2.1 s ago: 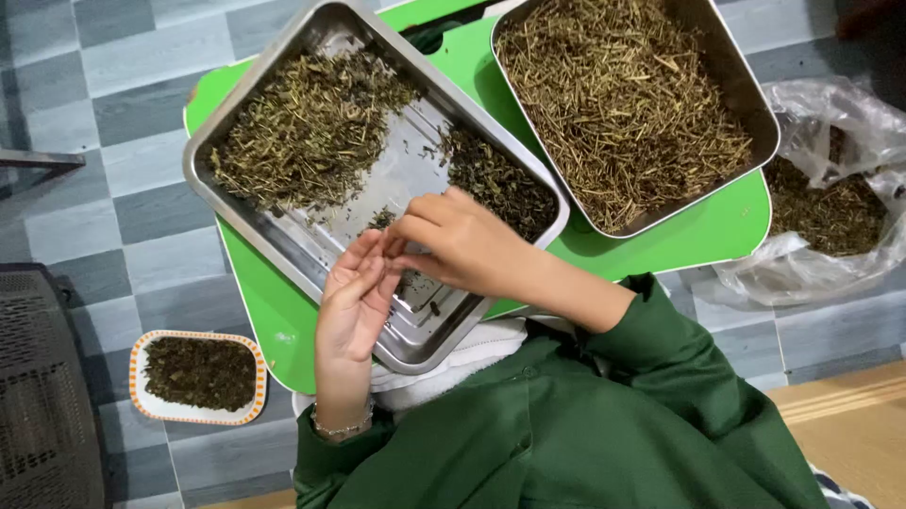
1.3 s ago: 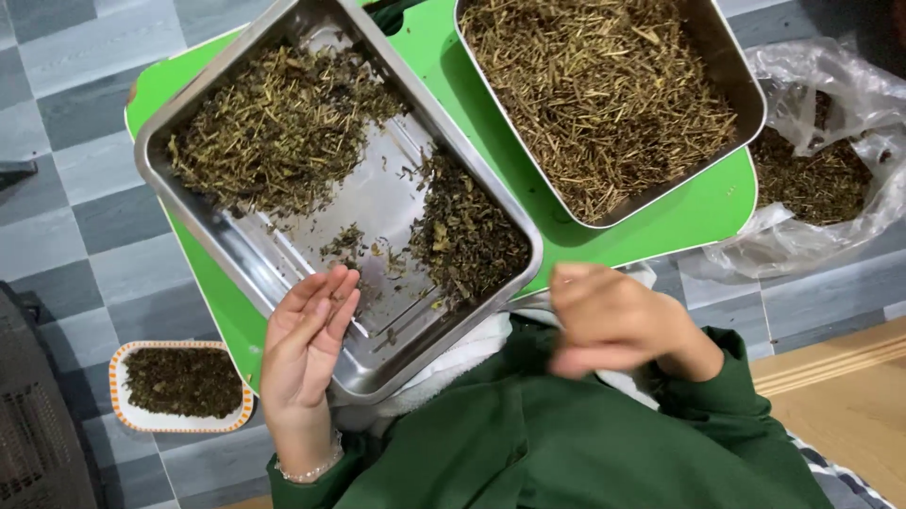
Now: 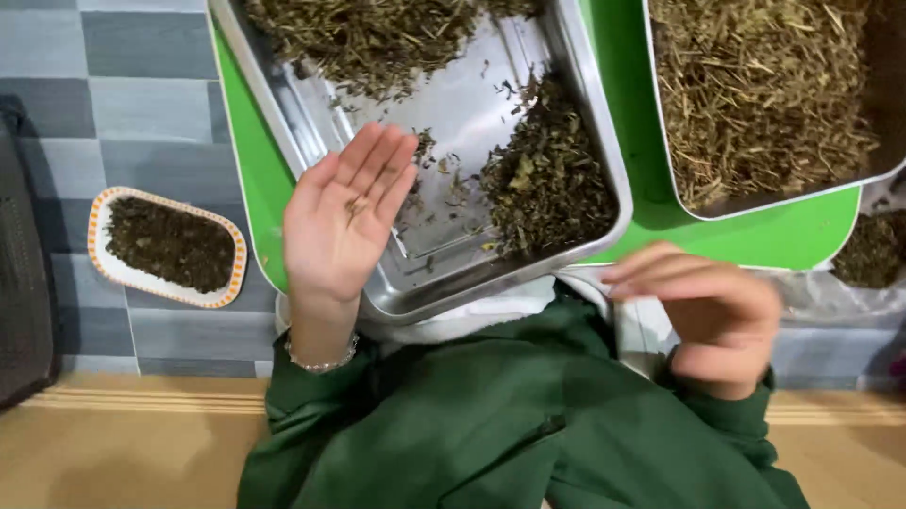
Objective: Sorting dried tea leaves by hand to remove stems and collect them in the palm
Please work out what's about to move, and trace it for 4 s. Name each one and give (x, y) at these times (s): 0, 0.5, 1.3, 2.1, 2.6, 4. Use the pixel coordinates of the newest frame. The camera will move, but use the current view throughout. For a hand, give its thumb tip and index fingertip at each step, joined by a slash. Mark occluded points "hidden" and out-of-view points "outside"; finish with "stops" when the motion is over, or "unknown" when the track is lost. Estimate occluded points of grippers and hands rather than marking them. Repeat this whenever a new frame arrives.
small bunch of tea stems: (354, 208) (341, 173) (339, 159) (340, 162) (336, 162) (348, 170)
left hand: (332, 158)/(378, 132) (323, 117)/(367, 84) (319, 109)/(353, 80) (320, 110)/(352, 86) (318, 110)/(349, 86) (334, 116)/(369, 96)
right hand: (676, 370)/(654, 294) (458, 185)/(445, 183) (468, 178)/(457, 176) (451, 187)/(447, 185) (448, 175)/(461, 183) (816, 232)/(829, 199)

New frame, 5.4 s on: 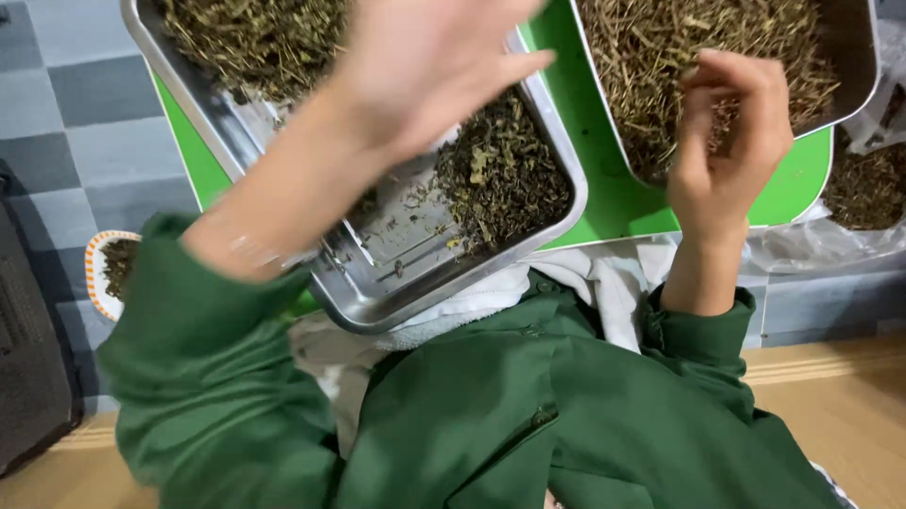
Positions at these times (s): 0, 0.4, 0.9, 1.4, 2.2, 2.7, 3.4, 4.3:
right hand: (704, 87)/(699, 64) (516, 140)/(521, 118) (435, 176)/(440, 178) (417, 176)/(440, 179) (384, 190)/(379, 196) (385, 201)/(381, 177) (395, 193)/(396, 197) (655, 64)/(647, 54)

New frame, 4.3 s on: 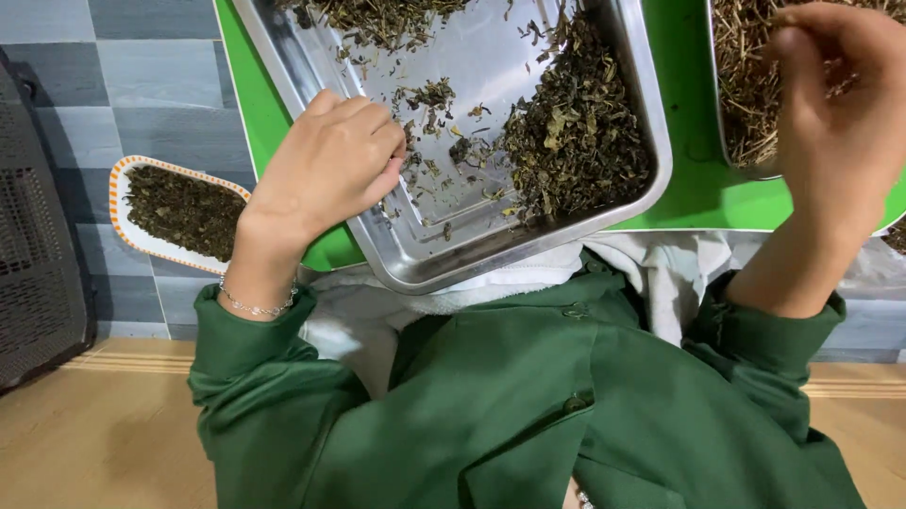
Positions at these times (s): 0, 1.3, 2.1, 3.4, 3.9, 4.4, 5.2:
left hand: (394, 152)/(380, 154) (391, 179)/(396, 185) (379, 152)/(375, 147) (431, 139)/(405, 149) (811, 32)/(734, 35) unknown
right hand: (787, 32)/(782, 18) (434, 89)/(443, 96) (447, 187)/(449, 181) (765, 52)/(776, 62) outside (586, 117)/(586, 114) (511, 125)/(511, 130)

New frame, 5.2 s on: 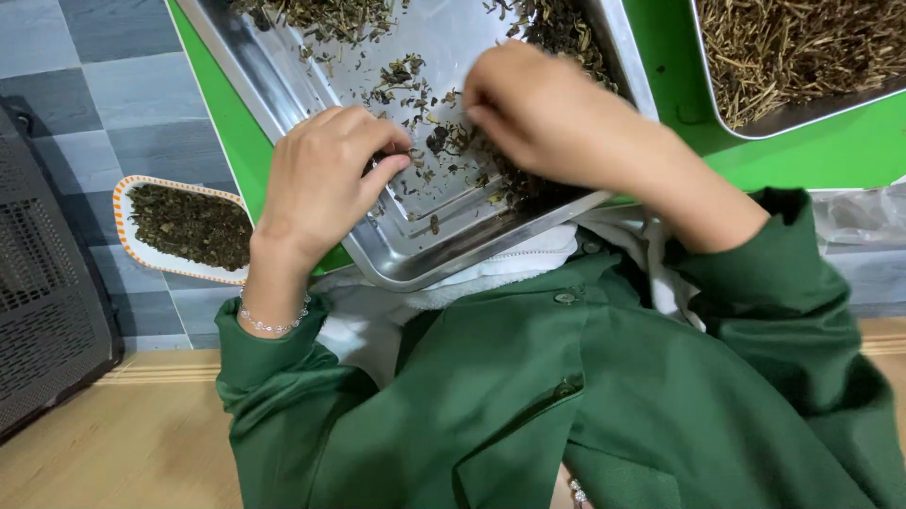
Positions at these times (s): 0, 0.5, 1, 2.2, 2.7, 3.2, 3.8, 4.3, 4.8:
left hand: (406, 160)/(399, 150) (424, 168)/(423, 151) (422, 154)/(414, 157) (426, 145)/(419, 147) (413, 138)/(410, 128) (401, 135)/(417, 144) (428, 137)/(429, 136) (441, 171)/(433, 157) (421, 157)/(412, 164)
right hand: (481, 108)/(482, 113) outside/(820, 4) (587, 49)/(593, 16) (480, 141)/(479, 107) (558, 90)/(561, 90) unknown

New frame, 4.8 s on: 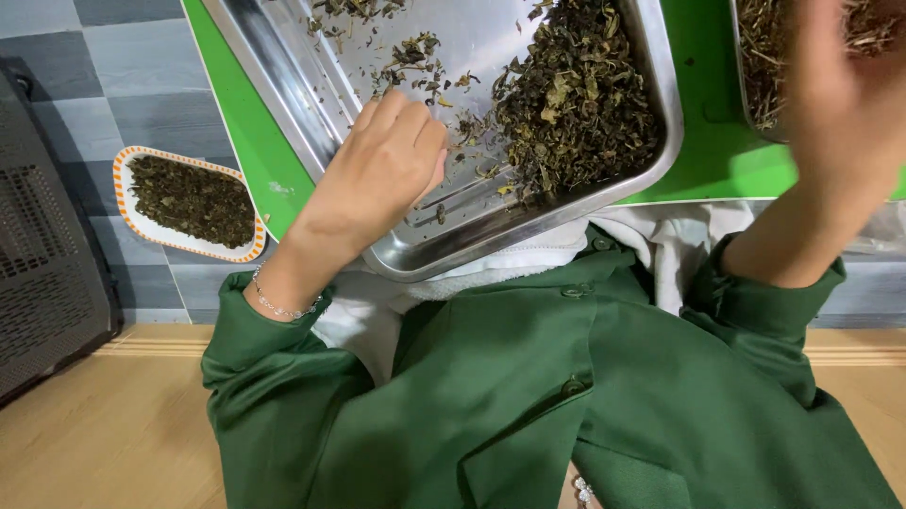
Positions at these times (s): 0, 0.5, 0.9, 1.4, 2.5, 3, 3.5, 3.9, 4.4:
left hand: (434, 142)/(425, 149) (375, 161)/(367, 162) (381, 149)/(364, 158) (394, 139)/(392, 149) (395, 121)/(384, 99) (395, 145)/(391, 135) (386, 129)/(374, 134) (366, 108)/(356, 75) (378, 128)/(398, 107)
right hand: outside/(814, 20) (459, 144)/(476, 151) (475, 127)/(476, 122) (485, 134)/(475, 133) outside (744, 6)/(716, 23) (465, 149)/(441, 133) (458, 134)/(438, 119) (457, 108)/(444, 88)

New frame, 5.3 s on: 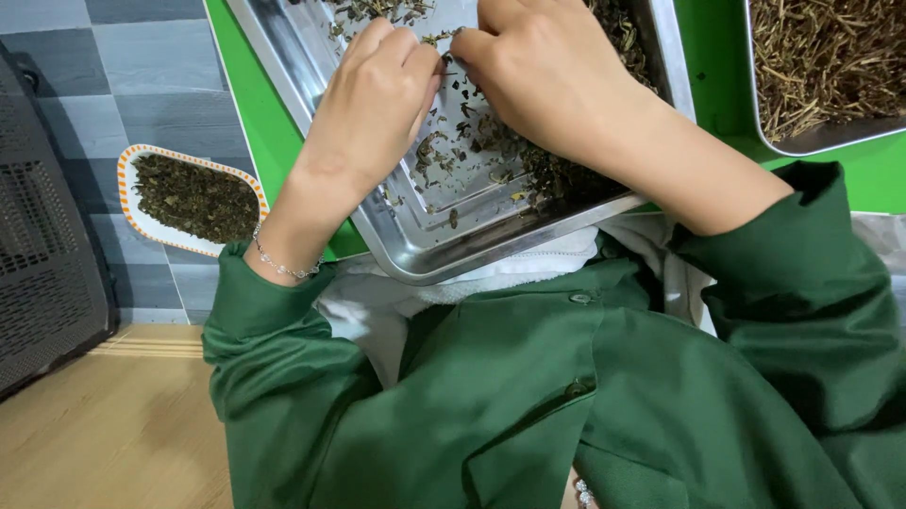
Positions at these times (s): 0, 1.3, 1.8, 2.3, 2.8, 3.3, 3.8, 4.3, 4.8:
left hand: (434, 75)/(422, 76) (402, 64)/(396, 48) unknown
right hand: (485, 54)/(493, 57) (555, 14)/outside unknown

